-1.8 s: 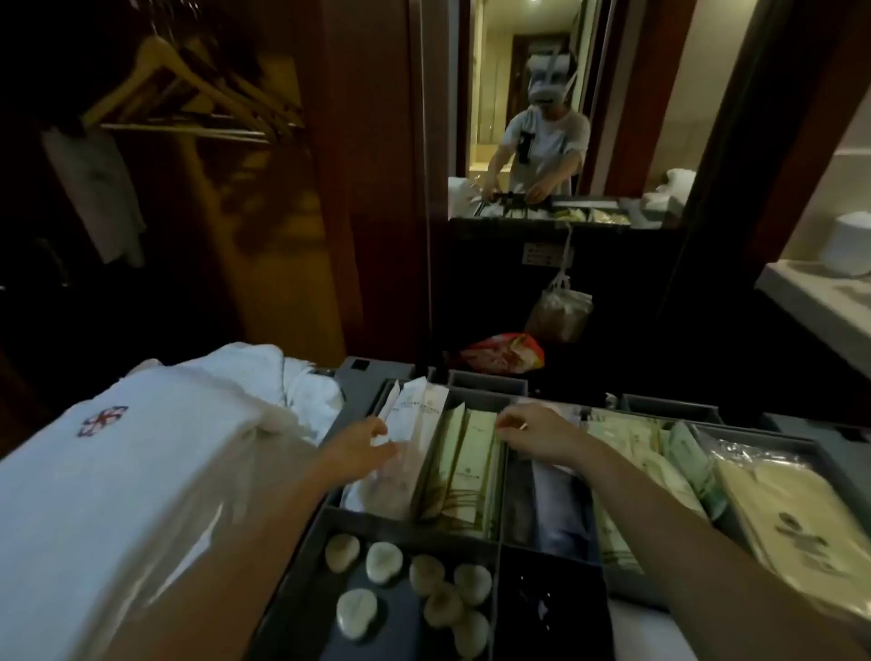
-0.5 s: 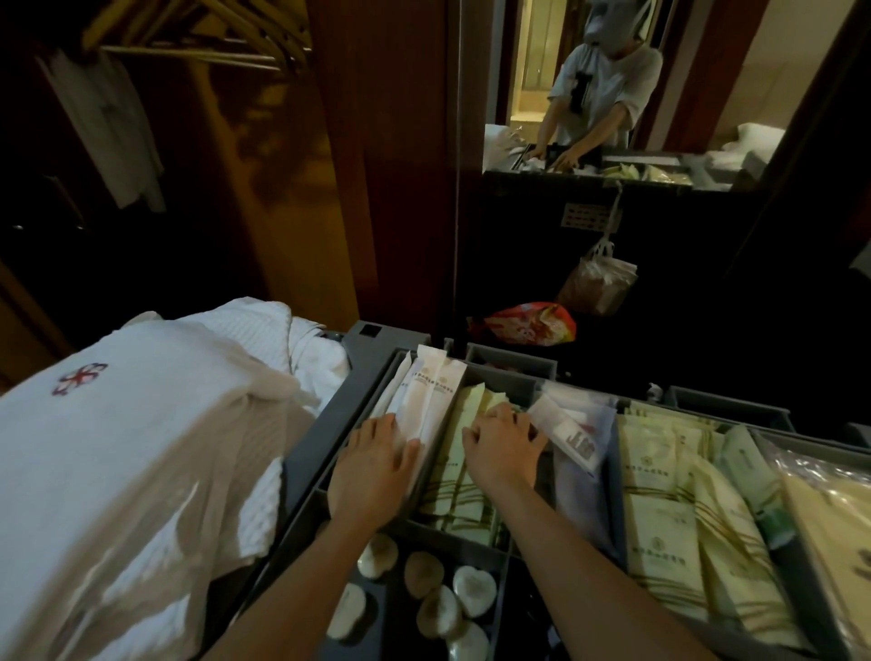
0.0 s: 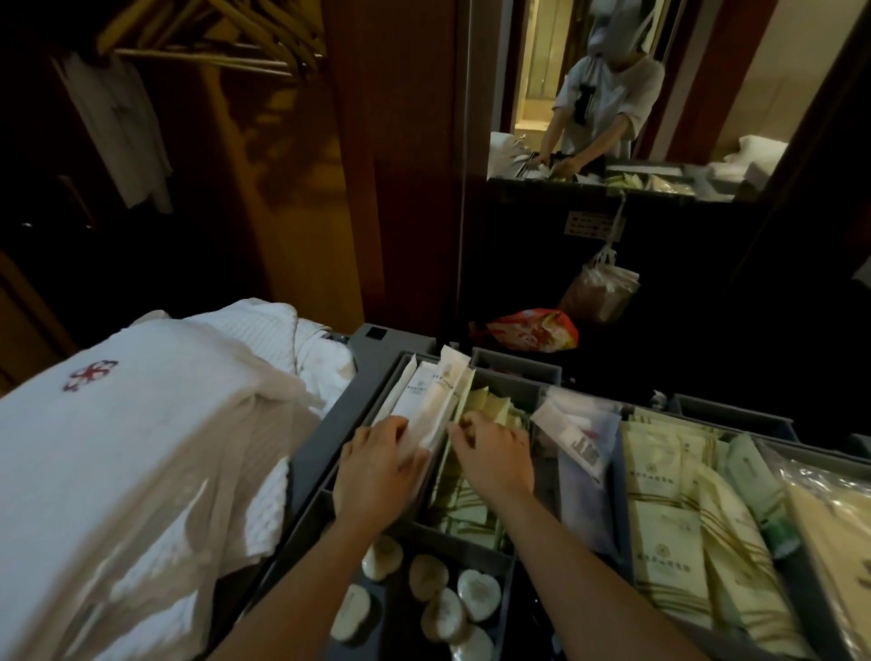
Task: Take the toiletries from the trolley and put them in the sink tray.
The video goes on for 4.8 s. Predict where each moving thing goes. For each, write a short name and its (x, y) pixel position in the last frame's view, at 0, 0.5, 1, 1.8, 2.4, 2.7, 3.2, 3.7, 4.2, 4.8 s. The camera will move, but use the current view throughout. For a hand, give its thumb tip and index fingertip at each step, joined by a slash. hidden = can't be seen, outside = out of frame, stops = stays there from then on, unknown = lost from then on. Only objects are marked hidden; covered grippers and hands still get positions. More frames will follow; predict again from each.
long white toiletry packet: (430, 409) (415, 396) (289, 420) hidden hidden hidden hidden hidden hidden hidden
long pale yellow striped packet: (465, 447) (463, 433) (365, 410) hidden hidden hidden hidden hidden hidden hidden
left hand: (426, 445)/(411, 426) (407, 426)/(396, 440) (279, 428)/(296, 439) unknown
right hand: (450, 419)/(458, 440) (464, 423)/(455, 430) (404, 369)/(390, 363) outside unknown

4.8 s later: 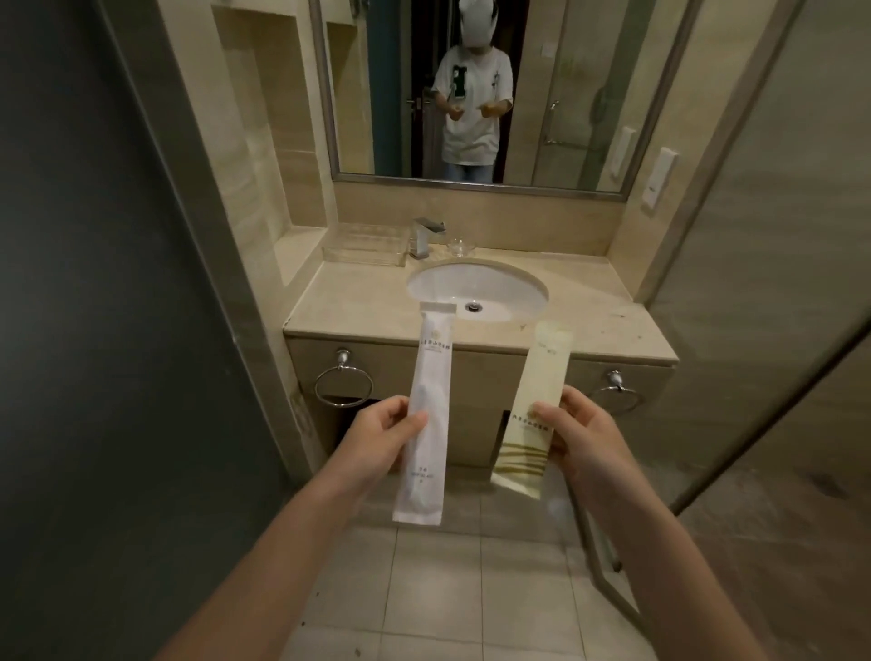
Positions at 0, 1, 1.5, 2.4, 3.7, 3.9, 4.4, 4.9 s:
long white toiletry packet: (430, 413) (410, 264) (403, 245) (415, 248) (374, 266) (377, 264) (358, 270) (356, 275)
long pale yellow striped packet: (532, 410) (426, 242) (411, 227) (416, 228) (379, 242) (382, 240) (385, 249) (380, 260)
clear acrylic drawer tray: (366, 249) (366, 249) (366, 249) (368, 250) (360, 274) stops
left hand: (426, 410)/(436, 408) (411, 241)/(420, 243) (395, 235)/(404, 240) (366, 252)/(367, 252) (373, 247)/(375, 247) (371, 245)/(374, 244) (352, 259)/(355, 262) (365, 261)/(365, 266)
right hand: (532, 406)/(521, 391) (425, 246)/(423, 247) (408, 231)/(401, 229) (414, 229)/(411, 230) (377, 242)/(372, 240) (380, 240)/(375, 242) (386, 249)/(383, 251) (386, 262)/(384, 262)

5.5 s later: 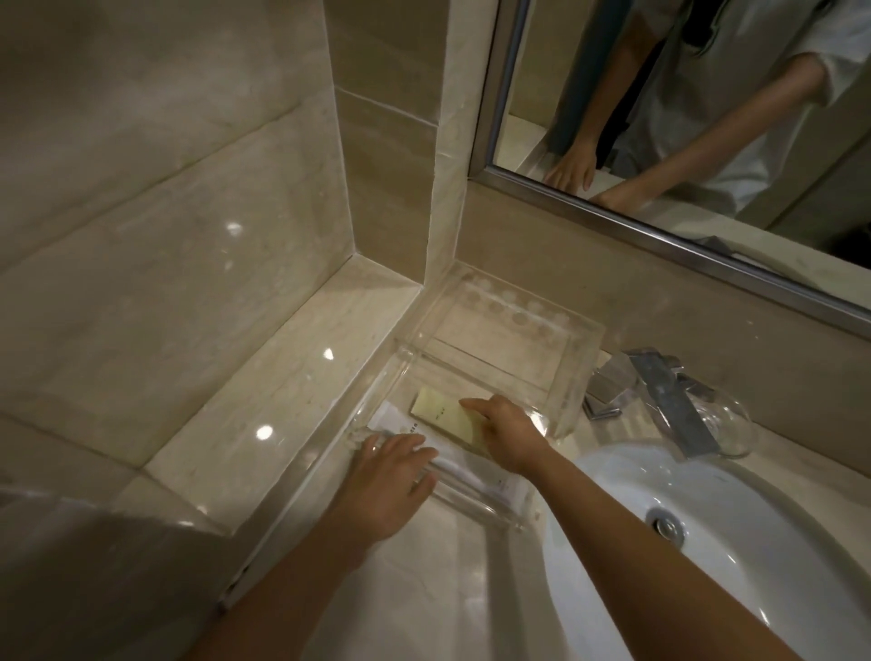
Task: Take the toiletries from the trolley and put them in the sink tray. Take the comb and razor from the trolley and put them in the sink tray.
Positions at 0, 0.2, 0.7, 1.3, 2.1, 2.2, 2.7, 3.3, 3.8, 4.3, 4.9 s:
left hand: (434, 471)/(439, 445) (436, 469)/(441, 445) (437, 503)/(440, 492) outside unknown
right hand: (491, 421)/(461, 398) (488, 428)/(459, 405) (507, 455)/(490, 444) outside unknown

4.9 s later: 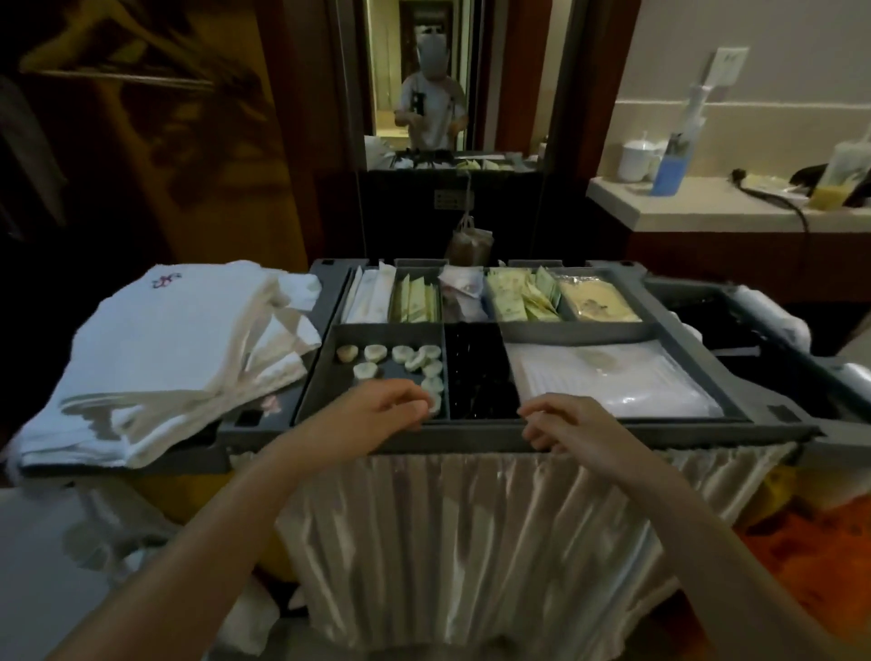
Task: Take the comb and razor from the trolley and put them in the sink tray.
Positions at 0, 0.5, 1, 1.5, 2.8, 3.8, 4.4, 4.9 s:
razor in translucent packet: hidden hidden hidden hidden (469, 301) (410, 262) (265, 337) outside
small packet with red nail file: (463, 282) (463, 282) (463, 282) (461, 286) (533, 269) (475, 250) (346, 282) (165, 449)
left hand: (426, 403)/(441, 405) (436, 293)/(447, 295) (439, 289)/(444, 288) (448, 291)/(444, 290) (484, 307)/(472, 320) (405, 268)/(403, 268) (266, 341)/(259, 346) outside
right hand: (533, 414)/(514, 415) (505, 308)/(494, 309) (460, 292)/(459, 287) (456, 300)/(461, 285) (527, 267)/(531, 285) (469, 250)/(464, 248) (341, 284)/(333, 289) (159, 457)/(147, 471)

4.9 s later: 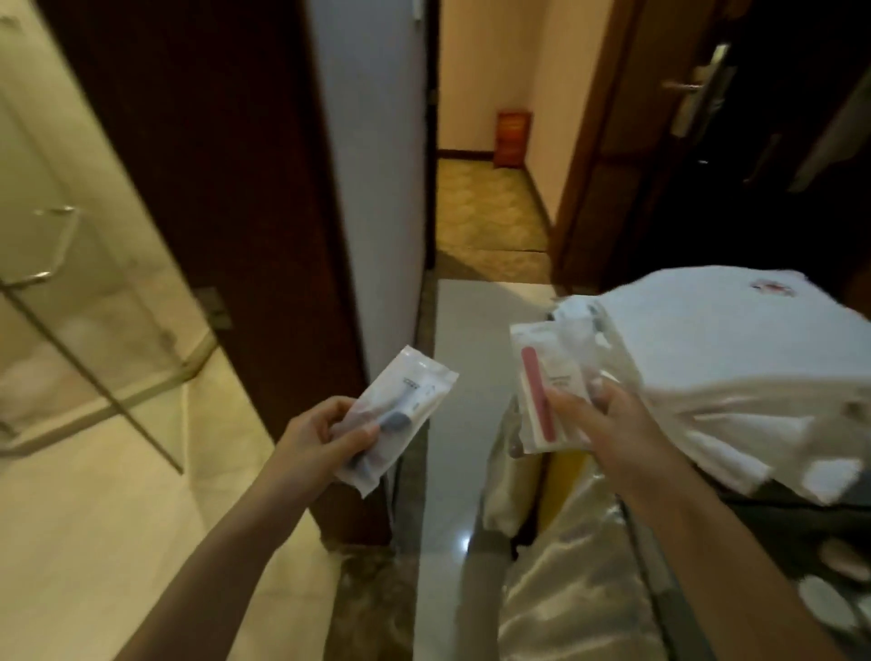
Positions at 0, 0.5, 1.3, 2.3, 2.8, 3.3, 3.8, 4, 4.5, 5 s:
razor in translucent packet: (395, 418) (34, 406) outside outside outside outside outside outside outside outside
small packet with red nail file: (554, 386) (178, 348) outside outside outside outside outside outside outside outside
left hand: (392, 433)/(384, 418) (12, 424)/(40, 414) outside outside outside outside outside outside outside outside
right hand: (547, 385)/(534, 383) (173, 355)/(166, 356) outside outside outside outside outside outside outside outside

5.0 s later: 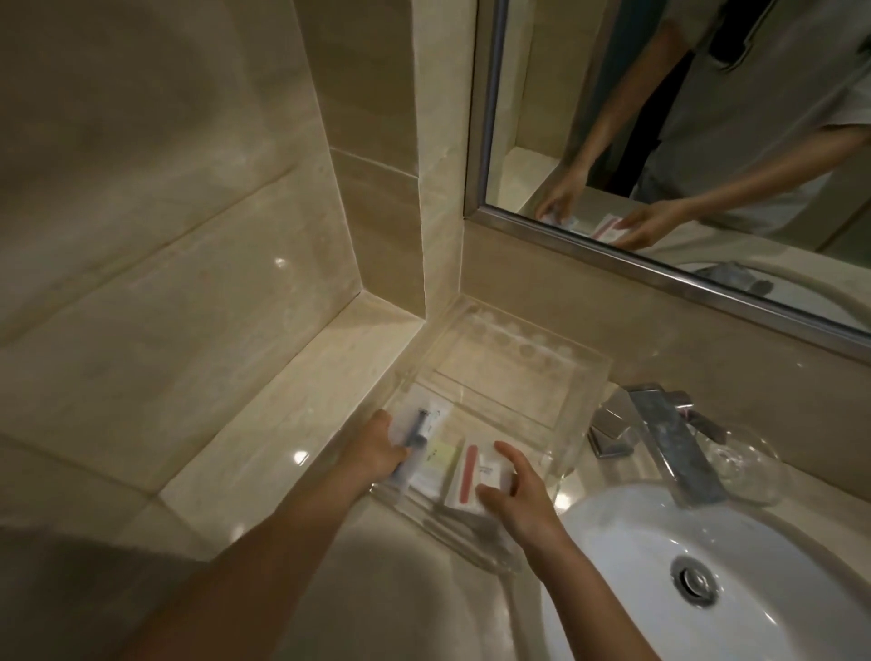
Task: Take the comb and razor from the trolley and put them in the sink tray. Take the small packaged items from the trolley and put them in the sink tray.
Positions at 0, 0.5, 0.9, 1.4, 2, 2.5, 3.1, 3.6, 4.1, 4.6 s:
razor in translucent packet: (415, 436) (417, 423) (412, 425) (413, 426) (392, 457) (392, 457) hidden hidden hidden hidden
small packet with red nail file: (480, 478) (467, 473) (451, 443) (452, 443) (437, 464) (437, 464) hidden hidden hidden hidden
left hand: (416, 438)/(395, 418) (408, 450)/(427, 413) (397, 460)/(420, 415) (409, 465)/(418, 425) outside/(308, 631) outside unknown
right hand: (479, 493)/(491, 446) (464, 488)/(484, 438) (450, 457)/(474, 415) (457, 449)/(483, 414) (370, 612)/(361, 594) outside unknown

